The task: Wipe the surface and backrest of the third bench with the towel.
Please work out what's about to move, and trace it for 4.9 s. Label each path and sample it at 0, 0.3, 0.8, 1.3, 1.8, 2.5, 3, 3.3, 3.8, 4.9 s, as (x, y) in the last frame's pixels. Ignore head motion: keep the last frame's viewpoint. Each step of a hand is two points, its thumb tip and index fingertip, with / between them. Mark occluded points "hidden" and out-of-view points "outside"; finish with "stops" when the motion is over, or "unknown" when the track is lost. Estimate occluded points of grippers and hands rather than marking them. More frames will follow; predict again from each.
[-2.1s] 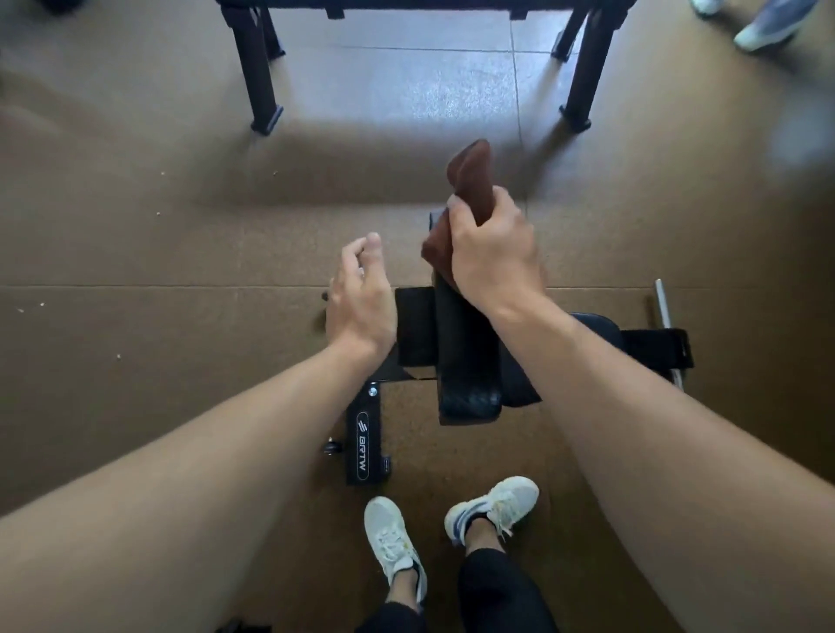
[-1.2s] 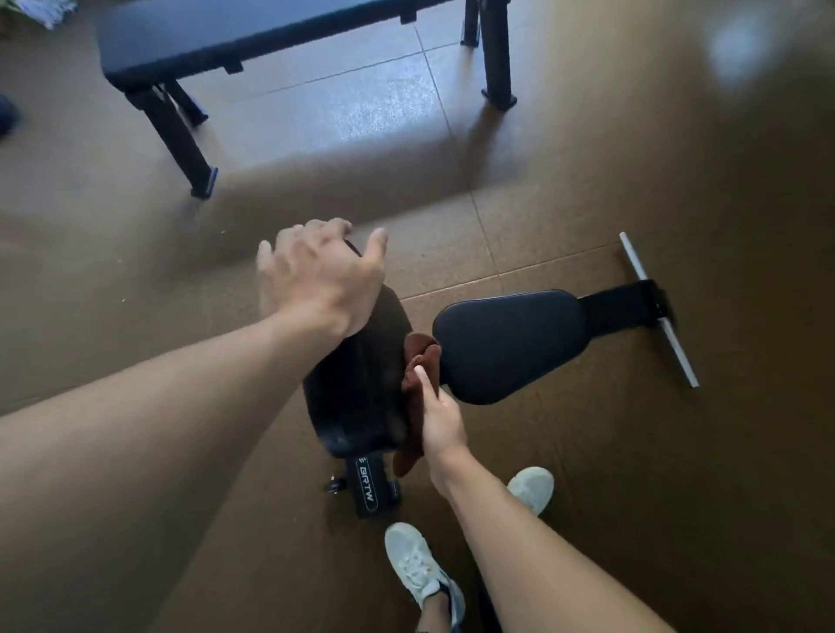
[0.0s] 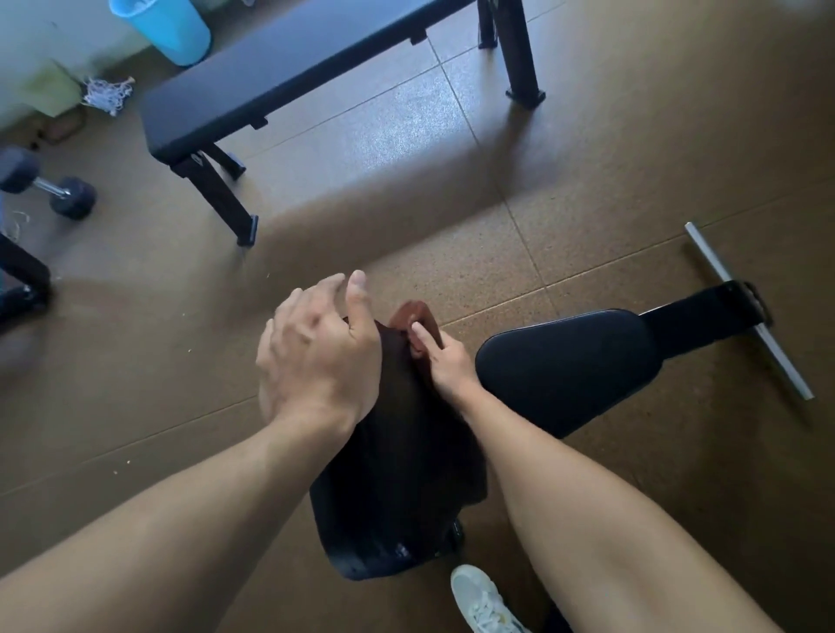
brown towel: (416, 332) (429, 360) (442, 343) (406, 463) (436, 449) (431, 452) (465, 416) (427, 423) (470, 418) outside
left hand: (350, 275)/(354, 282) (352, 271)/(364, 326) (360, 274)/(361, 337) (368, 267)/(359, 294) (372, 269)/(366, 309) (379, 273)/(374, 325) (379, 275)/(374, 332) (382, 272)/(380, 331) (376, 273)/(378, 329) (408, 307)/(384, 311)
right hand: (408, 326)/(400, 339) (418, 363)/(410, 367) (436, 335)/(439, 358) (394, 478)/(380, 455) (428, 452)/(420, 440) (417, 474)/(409, 451) (463, 416)/(453, 430) (409, 436)/(405, 423) (463, 413)/(457, 427) outside/(760, 469)

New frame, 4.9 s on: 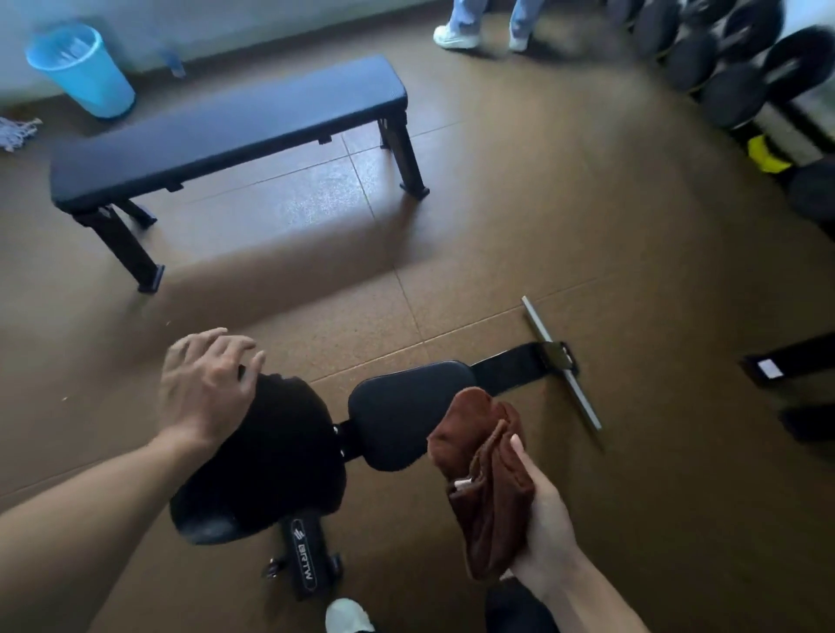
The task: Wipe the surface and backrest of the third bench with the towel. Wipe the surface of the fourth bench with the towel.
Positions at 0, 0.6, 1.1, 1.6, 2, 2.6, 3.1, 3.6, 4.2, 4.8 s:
brown towel: (480, 476) (725, 353) (740, 218) (708, 67) outside (536, 36) (390, 4) (374, 79) (343, 99) (331, 99)
left hand: (263, 354)/(250, 357) (714, 353)/(704, 380) (665, 321)/(653, 315) (687, 136)/(646, 143) (642, 39)/(647, 43) (518, 54)/(520, 67) (394, 30)/(392, 34) (392, 100)/(387, 96) (364, 108)/(367, 108) (363, 100)/(357, 107)
right hand: (503, 438)/(458, 447) (755, 321)/(706, 326) (753, 190)/(738, 193) outside outside outside/(529, 11) outside (385, 83)/(368, 78) (356, 98)/(343, 103) (340, 100)/(323, 102)

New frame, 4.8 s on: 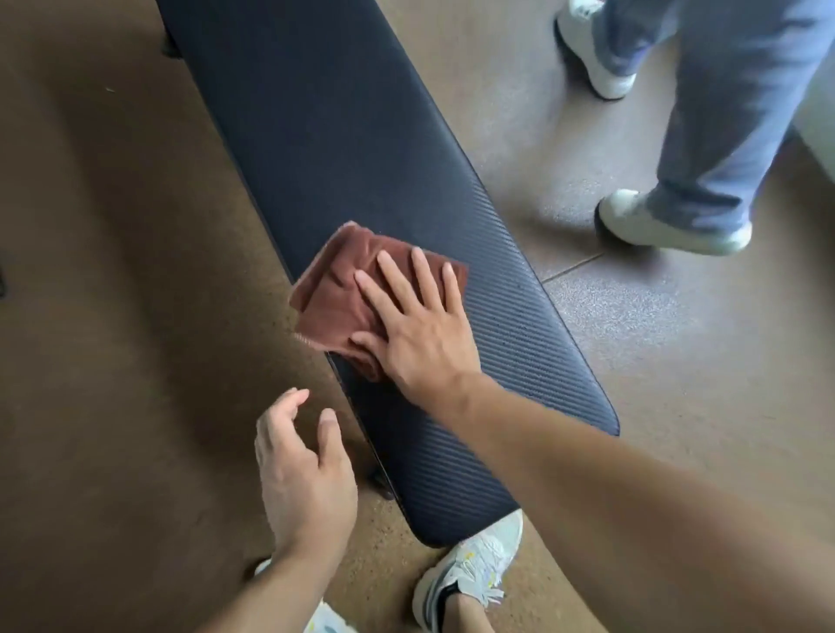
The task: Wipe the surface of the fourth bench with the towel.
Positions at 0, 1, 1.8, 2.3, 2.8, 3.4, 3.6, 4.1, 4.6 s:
brown towel: (372, 298) (557, 361) (357, 344) (282, 154) (441, 241) (450, 161) (454, 155) (264, 48) (396, 78)
left hand: (325, 415)/(309, 393) (458, 343)/(417, 271) (146, 326)/(167, 232) (127, 256)/(140, 186) (279, 175)/(316, 89) (312, 216)/(350, 131) (313, 189)/(366, 105) outside outside
right hand: (358, 330)/(367, 274) (558, 350)/(585, 329) (327, 339)/(355, 304) (222, 173)/(251, 131) (404, 238)/(442, 227) (425, 129)/(465, 138) (431, 129)/(464, 132) (219, 34)/(261, 21) (368, 81)/(397, 62)

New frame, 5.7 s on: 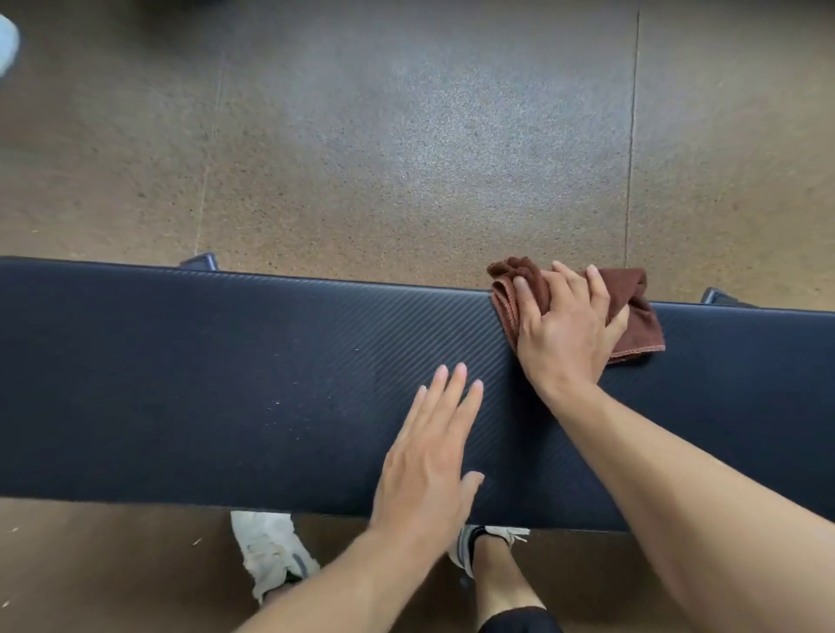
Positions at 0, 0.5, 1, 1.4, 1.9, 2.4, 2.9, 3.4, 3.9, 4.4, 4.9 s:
brown towel: (574, 311) (311, 462) (285, 295) (351, 466) (709, 415) (320, 420) (175, 294) (53, 308) (28, 461) (217, 362) (82, 448)
left hand: (490, 477)/(479, 375) (151, 519)/(165, 453) (166, 544)/(172, 466) (238, 526)/(250, 449) (449, 461)/(432, 388) (195, 479)/(192, 413) outside outside outside outside outside
right hand: (521, 283)/(533, 279) (260, 513)/(267, 474) (224, 286)/(254, 254) (342, 525)/(308, 475) (655, 384)/(704, 367) (276, 451)/(286, 400) (135, 308)/(158, 276) (17, 333)/(39, 288) (33, 521)/outside (181, 357)/(225, 318) (83, 505)/(30, 463)

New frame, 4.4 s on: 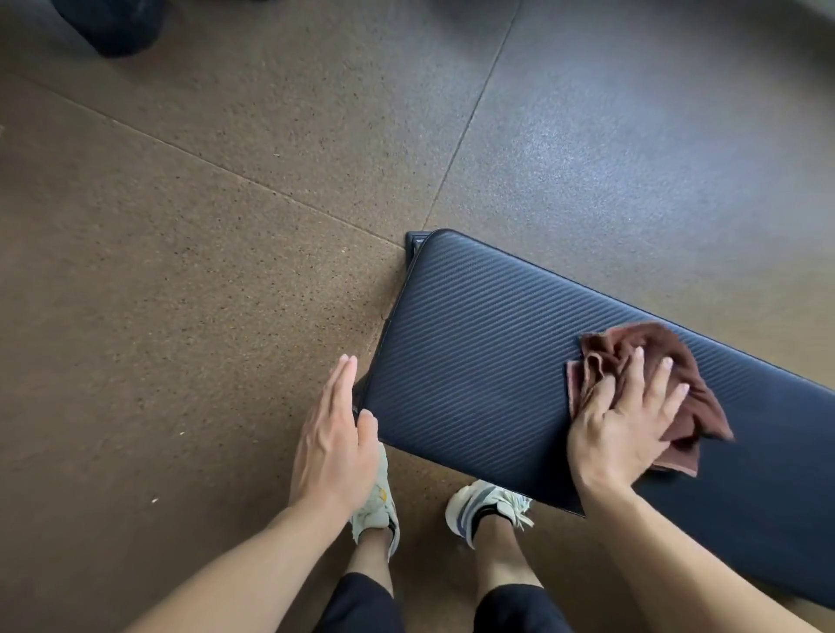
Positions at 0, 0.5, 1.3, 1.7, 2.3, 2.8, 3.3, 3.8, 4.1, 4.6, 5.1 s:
brown towel: (645, 394) (462, 421) (477, 252) (384, 454) (501, 321) (418, 327) (482, 419) (648, 490) (734, 523) (375, 479) outside
left hand: (360, 405)/(347, 351) (354, 384)/(344, 333) (319, 472)/(302, 425) (319, 382)/(307, 343) (379, 368)/(372, 323) (330, 397)/(325, 355) (446, 446)/(431, 383) (625, 508)/(614, 445) outside/(667, 579) (372, 608)/(353, 552) outside
right hand: (607, 377)/(634, 350) (454, 472)/(428, 423) (422, 228)/(432, 230) (324, 514)/(309, 486) (477, 377)/(488, 316) (397, 374)/(390, 331) (485, 469)/(467, 420) (637, 530)/(626, 477) (706, 565)/(719, 520) (358, 518)/(351, 493) outside

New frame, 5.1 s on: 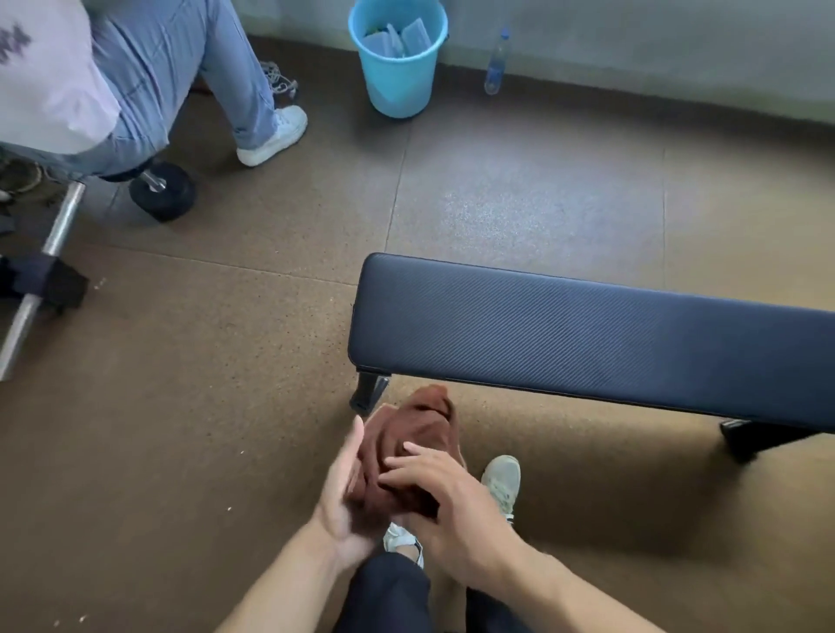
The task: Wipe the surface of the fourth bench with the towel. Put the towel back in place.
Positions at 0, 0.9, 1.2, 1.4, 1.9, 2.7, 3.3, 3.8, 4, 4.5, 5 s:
brown towel: (407, 450) outside outside outside outside outside hidden hidden hidden hidden hidden
left hand: (360, 421)/(418, 436) outside outside outside outside unknown
right hand: (397, 515)/(380, 476) outside outside outside outside outside unknown

